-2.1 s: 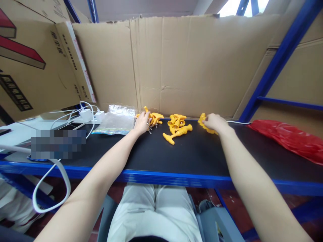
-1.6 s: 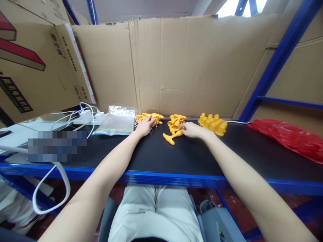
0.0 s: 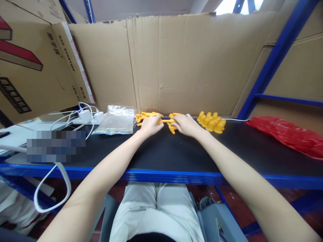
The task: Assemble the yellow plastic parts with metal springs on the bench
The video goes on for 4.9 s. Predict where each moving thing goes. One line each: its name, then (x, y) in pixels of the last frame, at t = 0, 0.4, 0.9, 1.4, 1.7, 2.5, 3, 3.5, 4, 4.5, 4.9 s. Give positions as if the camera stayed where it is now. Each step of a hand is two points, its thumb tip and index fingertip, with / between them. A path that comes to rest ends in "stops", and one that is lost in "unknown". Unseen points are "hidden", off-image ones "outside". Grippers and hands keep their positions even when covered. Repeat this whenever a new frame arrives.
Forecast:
yellow T-handle corkscrew: (161, 121) (162, 121) (162, 121) (161, 122) (162, 121) (150, 117) (147, 113) hidden hidden hidden hidden
yellow plastic corkscrew sleeve: (176, 121) (177, 121) (177, 121) (176, 121) (177, 121) (204, 121) (203, 123) hidden hidden hidden hidden
yellow T-handle corkscrew: (172, 130) (172, 130) (172, 130) (172, 130) (172, 130) (172, 130) (172, 130) (172, 130) (169, 127) (162, 120) (162, 120)
yellow plastic corkscrew sleeve: hidden hidden hidden hidden hidden (185, 126) (185, 126) (184, 127) (182, 124) (175, 120) (175, 121)
left hand: (161, 123)/(163, 117) (162, 123)/(163, 117) (162, 124)/(163, 117) (161, 124)/(161, 118) (162, 124)/(162, 120) (149, 120)/(151, 118) (150, 118)/(151, 114) (149, 126)/(156, 116) (153, 118)/(155, 112) (163, 123)/(164, 117) (161, 123)/(162, 118)
right hand: (173, 123)/(172, 121) (176, 122)/(174, 119) (174, 122)/(174, 121) (175, 123)/(172, 121) (175, 121)/(172, 120) (202, 121)/(204, 121) (203, 121)/(204, 117) (185, 130)/(181, 125) (183, 127)/(181, 123) (176, 123)/(174, 119) (172, 122)/(172, 120)

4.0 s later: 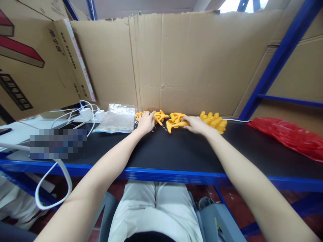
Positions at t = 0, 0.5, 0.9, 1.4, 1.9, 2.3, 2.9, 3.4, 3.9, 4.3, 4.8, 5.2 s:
yellow T-handle corkscrew: (170, 126) (163, 119) (163, 120) (163, 122) (163, 122) (163, 122) (152, 115) (149, 119) hidden hidden hidden hidden
yellow plastic corkscrew sleeve: (183, 124) (176, 120) (176, 121) (176, 122) (176, 122) (176, 123) (195, 116) (201, 125) stops
yellow T-handle corkscrew: (159, 122) (159, 122) (159, 122) (159, 122) (159, 122) (159, 122) (159, 122) (159, 122) (159, 122) (166, 134) (161, 126) (148, 117)
left hand: (154, 117)/(156, 111) (164, 123)/(165, 116) (162, 123)/(163, 117) (162, 124)/(163, 120) (162, 124)/(163, 121) (162, 125)/(163, 121) (151, 119)/(156, 116) (155, 121)/(155, 117) (155, 122)/(155, 119) (170, 132)/(165, 133) (156, 124)/(160, 124) (147, 118)/(149, 117)
right hand: (184, 127)/(181, 123) (177, 123)/(175, 119) (173, 122)/(173, 120) (173, 124)/(172, 121) (174, 125)/(174, 123) (174, 125)/(173, 123) (191, 117)/(192, 114) (199, 123)/(199, 122) (195, 122)/(197, 120) (190, 122)/(186, 118) (180, 126)/(173, 125) (179, 126)/(178, 123)

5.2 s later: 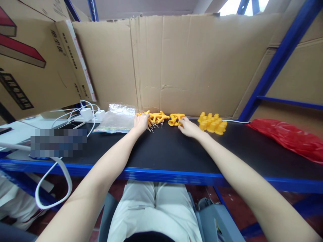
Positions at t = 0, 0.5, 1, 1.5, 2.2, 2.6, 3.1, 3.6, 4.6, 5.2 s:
yellow T-handle corkscrew: hidden hidden (170, 108) (161, 119) (162, 121) (162, 122) (162, 122) (162, 122) (161, 121) (150, 115)
yellow plastic corkscrew sleeve: hidden (180, 120) (182, 114) (174, 119) (175, 122) (175, 123) (176, 123) (176, 123) (179, 121) (200, 116)
left hand: (147, 119)/(149, 117) (154, 122)/(152, 117) (156, 117)/(155, 108) (162, 123)/(162, 117) (163, 125)/(164, 119) (162, 125)/(164, 119) (162, 125)/(163, 119) (162, 125)/(163, 120) (161, 124)/(161, 119) (151, 118)/(153, 115)
right hand: (179, 127)/(178, 124) (181, 126)/(182, 125) (184, 117)/(182, 112) (175, 122)/(172, 118) (173, 125)/(172, 122) (173, 125)/(172, 123) (173, 125)/(173, 125) (173, 126)/(172, 123) (178, 122)/(177, 120) (197, 117)/(200, 115)

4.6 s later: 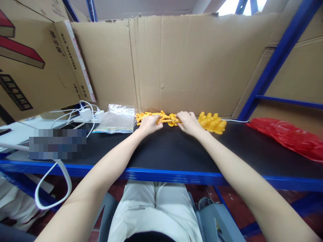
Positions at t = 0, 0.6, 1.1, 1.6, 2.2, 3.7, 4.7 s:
yellow T-handle corkscrew: (160, 121) (149, 115) (148, 112) (150, 112) hidden hidden hidden
yellow plastic corkscrew sleeve: (178, 120) (200, 115) (193, 121) (195, 122) (198, 124) hidden hidden
left hand: (161, 124)/(160, 119) (150, 118)/(153, 115) (151, 116)/(152, 114) (151, 120)/(153, 113) (149, 125)/(153, 115) (163, 120)/(165, 112) (161, 124)/(163, 120)
right hand: (178, 122)/(176, 119) (196, 116)/(199, 115) (193, 119)/(193, 117) unknown

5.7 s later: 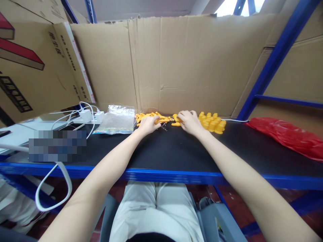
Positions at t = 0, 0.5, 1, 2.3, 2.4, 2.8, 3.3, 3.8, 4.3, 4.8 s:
yellow T-handle corkscrew: (159, 121) (148, 115) (149, 113) hidden hidden hidden hidden hidden hidden hidden
yellow plastic corkscrew sleeve: (179, 119) (191, 117) (193, 122) (193, 122) (193, 122) (194, 122) (194, 122) (194, 122) hidden hidden
yellow plastic corkscrew sleeve: hidden (176, 117) (176, 117) (176, 117) (176, 117) (176, 117) (176, 117) (178, 120) (178, 113) (180, 108)
left hand: (159, 124)/(160, 119) (148, 120)/(151, 117) (149, 118)/(153, 114) (156, 124)/(156, 117) (157, 123)/(156, 117) (157, 123)/(156, 117) (160, 124)/(159, 118) (158, 124)/(160, 122) (161, 125)/(161, 118) (162, 123)/(160, 116)
right hand: (180, 120)/(177, 119) (193, 117)/(192, 113) (196, 119)/(194, 119) (194, 123)/(194, 119) (194, 123)/(194, 118) (180, 123)/(180, 119) (176, 128)/(175, 124) (177, 129)/(176, 127) (177, 126)/(176, 124) (172, 125)/(172, 121)

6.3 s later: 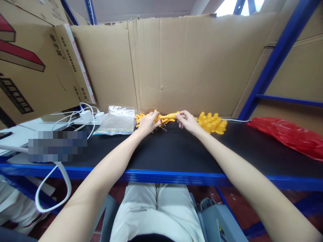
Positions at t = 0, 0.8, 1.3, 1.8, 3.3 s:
yellow T-handle corkscrew: (158, 117) (159, 118) (159, 118) (160, 122) (152, 114)
yellow plastic corkscrew sleeve: (173, 116) (174, 117) (174, 118) (174, 122) (191, 125)
right hand: (176, 115)/(177, 116) (175, 120)/(174, 115) (176, 122)/(173, 115) (174, 125)/(172, 121) (190, 122)/(191, 120)

